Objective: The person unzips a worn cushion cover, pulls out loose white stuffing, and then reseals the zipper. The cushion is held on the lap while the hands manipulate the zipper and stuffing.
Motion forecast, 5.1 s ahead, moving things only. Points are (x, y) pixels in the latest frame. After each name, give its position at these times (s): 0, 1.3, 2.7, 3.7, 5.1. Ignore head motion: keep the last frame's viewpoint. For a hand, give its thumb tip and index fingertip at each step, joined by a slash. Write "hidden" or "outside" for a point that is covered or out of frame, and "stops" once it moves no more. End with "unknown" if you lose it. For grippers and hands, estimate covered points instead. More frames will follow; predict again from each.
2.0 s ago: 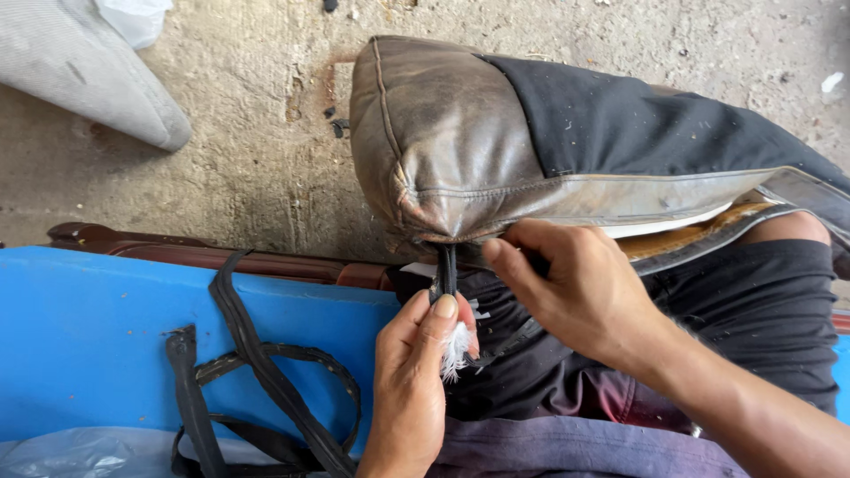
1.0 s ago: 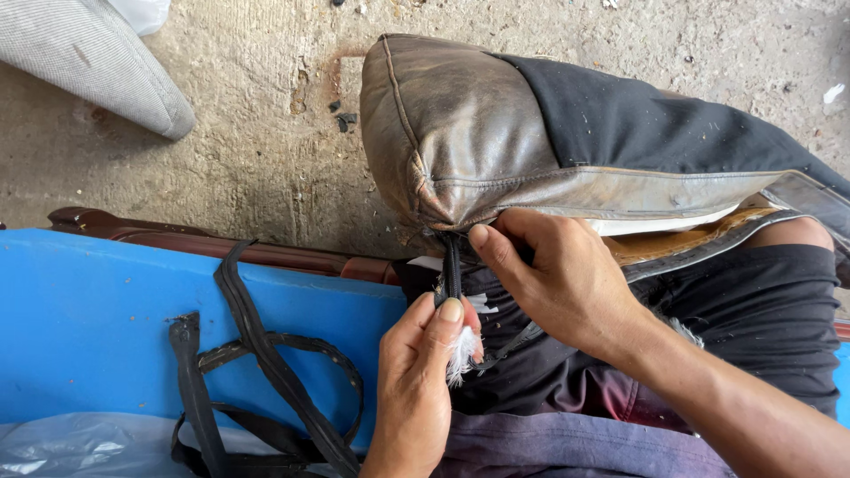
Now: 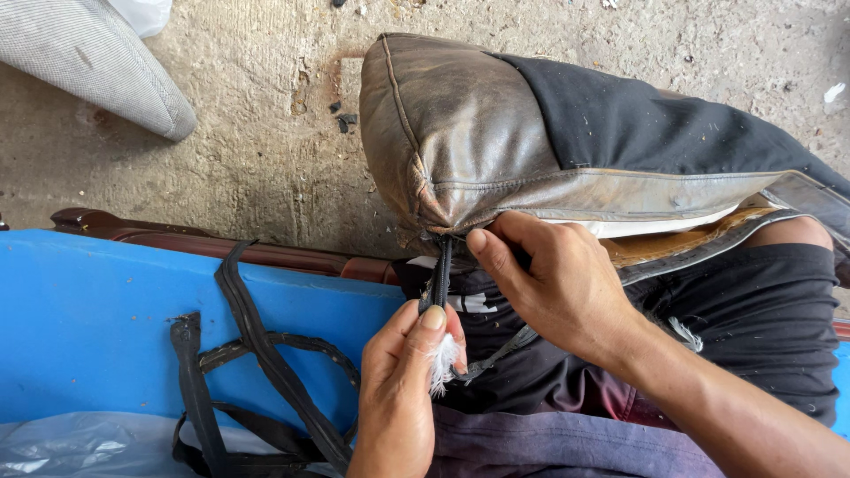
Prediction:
worn brown leather and black fabric cushion: (578, 153) (607, 154) (619, 160) (597, 123) (577, 134)
small blue-handled thread snips: hidden (468, 188) (489, 142) (398, 101) (493, 178)
black zipper strip: (440, 276) (411, 256) (421, 198) (409, 175) (415, 196)
left hand: (431, 309)/(459, 343) (395, 283)/(415, 306) (445, 194)/(405, 173) (449, 170)/(436, 168) (448, 181)/(449, 188)
right hand: (473, 235)/(501, 257) (467, 197)/(473, 170) (458, 163)/(488, 156) (376, 121)/(435, 124) (480, 187)/(496, 146)

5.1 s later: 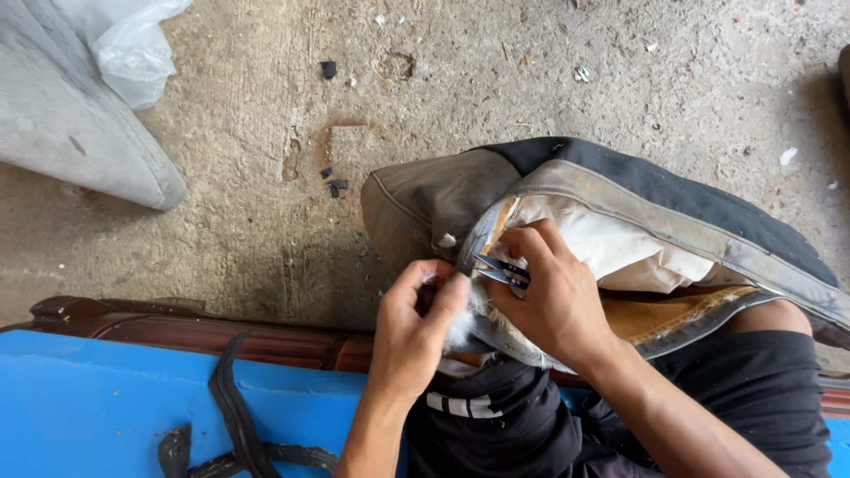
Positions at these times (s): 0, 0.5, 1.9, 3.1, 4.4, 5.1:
worn brown leather and black fabric cushion: (584, 239) (609, 241) (627, 258) (563, 241) (549, 237) (551, 246)
small blue-handled thread snips: (502, 271) (530, 270) (619, 335) hidden hidden hidden
black zipper strip: (428, 295) hidden (527, 341) (515, 353) (513, 364) (514, 362)
left hand: (461, 284)/(459, 284) (464, 271)/(445, 272) (517, 342)/(517, 335) (499, 356)/(496, 354) (496, 365)/(494, 363) (498, 363)/(495, 360)
right hand: (489, 279)/(505, 241) (501, 271)/(515, 257) (614, 355)/(610, 319) (565, 341)/(546, 309) (571, 338)/(565, 319) (578, 354)/(543, 327)

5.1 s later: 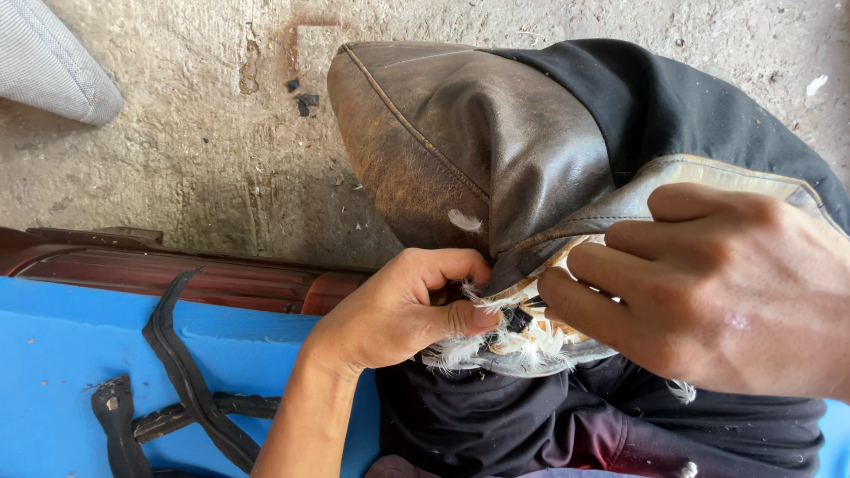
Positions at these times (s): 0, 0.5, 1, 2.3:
worn brown leather and black fabric cushion: (571, 179) (579, 176) (581, 175) (626, 203)
right hand: (595, 311)/(554, 279) (560, 311)/(583, 289) (553, 297)/(574, 278) (549, 331)/(551, 310)

